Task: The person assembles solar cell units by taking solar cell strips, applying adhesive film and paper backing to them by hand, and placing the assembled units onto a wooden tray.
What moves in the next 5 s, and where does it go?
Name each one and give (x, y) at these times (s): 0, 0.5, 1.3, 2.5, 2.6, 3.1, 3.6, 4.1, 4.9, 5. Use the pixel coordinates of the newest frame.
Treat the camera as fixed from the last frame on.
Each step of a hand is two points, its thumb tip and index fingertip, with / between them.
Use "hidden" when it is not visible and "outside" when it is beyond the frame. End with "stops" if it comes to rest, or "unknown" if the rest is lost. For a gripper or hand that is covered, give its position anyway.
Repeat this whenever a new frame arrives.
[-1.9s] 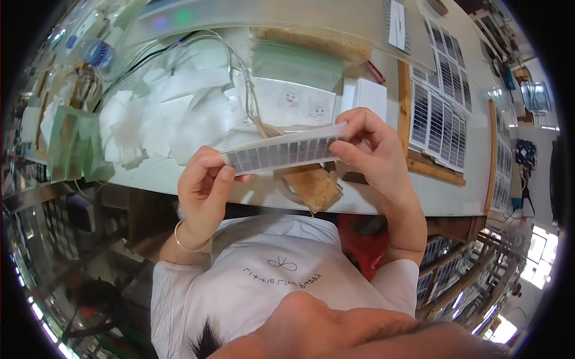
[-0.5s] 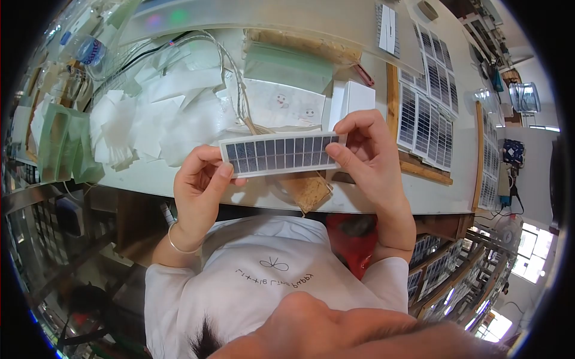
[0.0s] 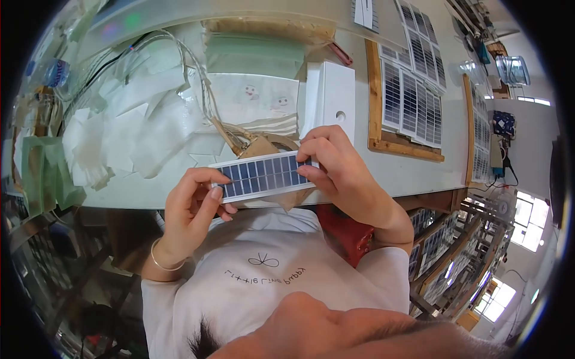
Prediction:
white-bordered solar cell unit: (264, 176) (271, 181) (279, 189) (302, 228) (324, 210) (435, 120) (440, 117) stops
flat metal blade: (328, 164) (328, 164) (328, 164) (328, 164) (328, 164) (328, 164) (328, 164) (328, 164) (337, 143) (339, 144)
left hand: (216, 191)/(223, 180) (222, 195)/(233, 194) (233, 198)/(244, 197) (244, 228)/(240, 200) (240, 222)/(225, 184) (207, 189)/(207, 171) (192, 180)/(197, 173) (196, 179)/(201, 173) (178, 195)/(182, 188) (160, 176)/(157, 160)
right hand: (304, 171)/(302, 158) (310, 185)/(308, 179) (322, 188)/(313, 179) (335, 223)/(329, 209) (364, 197)/(361, 189) (441, 131)/(441, 131) (410, 161)/(426, 160) (398, 156)/(414, 149) (339, 145)/(327, 122) (328, 138)/(314, 110)

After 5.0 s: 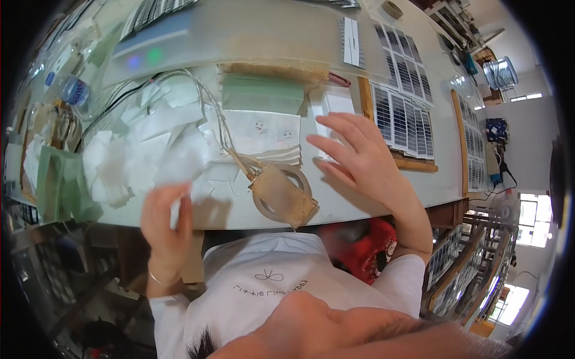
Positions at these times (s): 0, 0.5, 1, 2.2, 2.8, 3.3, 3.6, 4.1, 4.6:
flat metal blade: (337, 170) (346, 177) stops
translucent adhesive film strip: hidden hidden (210, 257) (286, 204) (285, 194) (285, 191) (284, 192) (294, 228) (298, 216)
solar cell strip: (351, 42) (351, 42) (351, 42) (351, 42) (351, 42) (351, 42) (355, 38) (289, 192) (284, 190)
left hand: (185, 195)/(185, 180) (191, 175)/(192, 146) (196, 240)/(197, 231) (275, 249)/(288, 247) (277, 238)/(286, 235) (285, 242)/(293, 237) (274, 241)/(282, 237) (272, 248)/(286, 245) (282, 235)/(289, 233)
right hand: (327, 163)/(314, 140) (275, 80)/(266, 62) (302, 176)/(297, 140) (290, 170)/(289, 162) (290, 155)/(293, 151) (359, 31)/(368, 16) (357, 19)/(362, 11) (285, 172)/(279, 151) (288, 164)/(286, 143)

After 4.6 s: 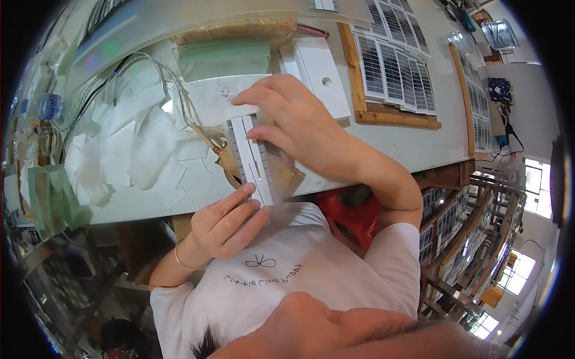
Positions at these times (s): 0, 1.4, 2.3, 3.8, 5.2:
solar cell strip: (251, 162) (251, 159) (237, 149) (223, 144) (223, 148)
white backing paper with hole: (323, 79) (322, 80) (272, 161) (227, 160) (228, 164)
left hand: (261, 211)/(265, 210) (253, 208)/(264, 208) (251, 223)/(248, 235) (168, 170)/(170, 155) (175, 176)/(175, 169)
right hand: (251, 130)/(243, 107) (321, 60)/(317, 37) (284, 115)/(276, 84) (263, 135)/(267, 108) (267, 126)/(272, 116)

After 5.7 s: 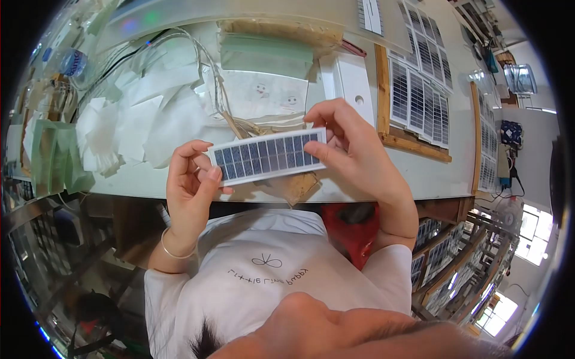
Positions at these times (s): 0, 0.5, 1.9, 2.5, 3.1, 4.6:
solar cell strip: (268, 156) (268, 166) (276, 176) (281, 186) (311, 213) hidden
white backing paper with hole: (270, 176) (271, 184) (277, 194) (281, 203) (303, 228) hidden
left hand: (214, 169)/(209, 146) (224, 183)/(218, 154) (228, 193)/(235, 187) (234, 196)/(242, 194) (248, 213)/(251, 197) (187, 148)/(184, 128)
right hand: (311, 148)/(310, 119) (306, 163)/(302, 137) (312, 172)/(305, 163) (317, 178)/(310, 172) (337, 215)/(328, 193) (292, 62)/(277, 49)

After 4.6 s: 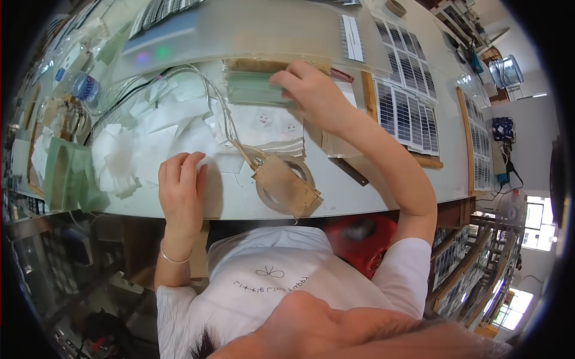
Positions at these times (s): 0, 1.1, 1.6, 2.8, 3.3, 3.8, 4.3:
translucent adhesive film strip: (193, 148) (288, 197) (284, 187) (285, 176) (286, 180) (298, 217) (303, 196)
solar cell strip: (352, 38) (352, 38) (352, 38) (352, 38) (354, 35) (288, 181) (285, 177)
left hand: (202, 171)/(201, 154) (285, 227)/(290, 220) (283, 233)/(295, 225) (277, 233)/(294, 222) (273, 234)/(285, 227) (270, 241)/(287, 235) (281, 220)/(290, 218)
right hand: (289, 94)/(275, 83) (291, 168)/(292, 163) (286, 161)/(291, 154) (316, 106)/(323, 86) (355, 14)/(362, 9) (285, 161)/(281, 141) (292, 148)/(293, 132)

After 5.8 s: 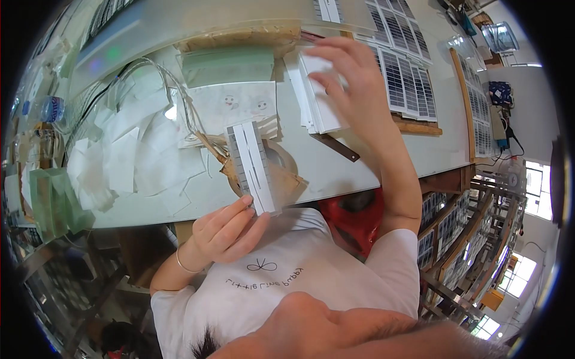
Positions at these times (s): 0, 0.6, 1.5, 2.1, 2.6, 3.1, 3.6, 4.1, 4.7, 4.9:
solar cell strip: (252, 168) (251, 168) (253, 168) (255, 168) (253, 170) (248, 164) (259, 182) (257, 178) (223, 155) (220, 154)
white backing paper with hole: (322, 92) (322, 92) (322, 92) (327, 89) (344, 87) (291, 145) (256, 173) (255, 168) (230, 171) (230, 171)
left hand: (252, 214)/(265, 217) (252, 215)/(265, 216) (254, 216)/(265, 217) (255, 216)/(265, 217) (255, 215)/(266, 218) (251, 222)/(258, 227) (256, 220)/(263, 220) (259, 217)/(262, 217) (172, 181)/(172, 159) (174, 180)/(174, 159)
right hand: (315, 77)/(310, 56) (259, 130)/(257, 121) (276, 115)/(271, 100) (328, 63)/(325, 48) (376, 66)/(381, 49) (314, 103)/(326, 64) (260, 144)/(252, 140) (263, 136)/(252, 137) (268, 140)/(277, 111) (270, 137)/(277, 109)

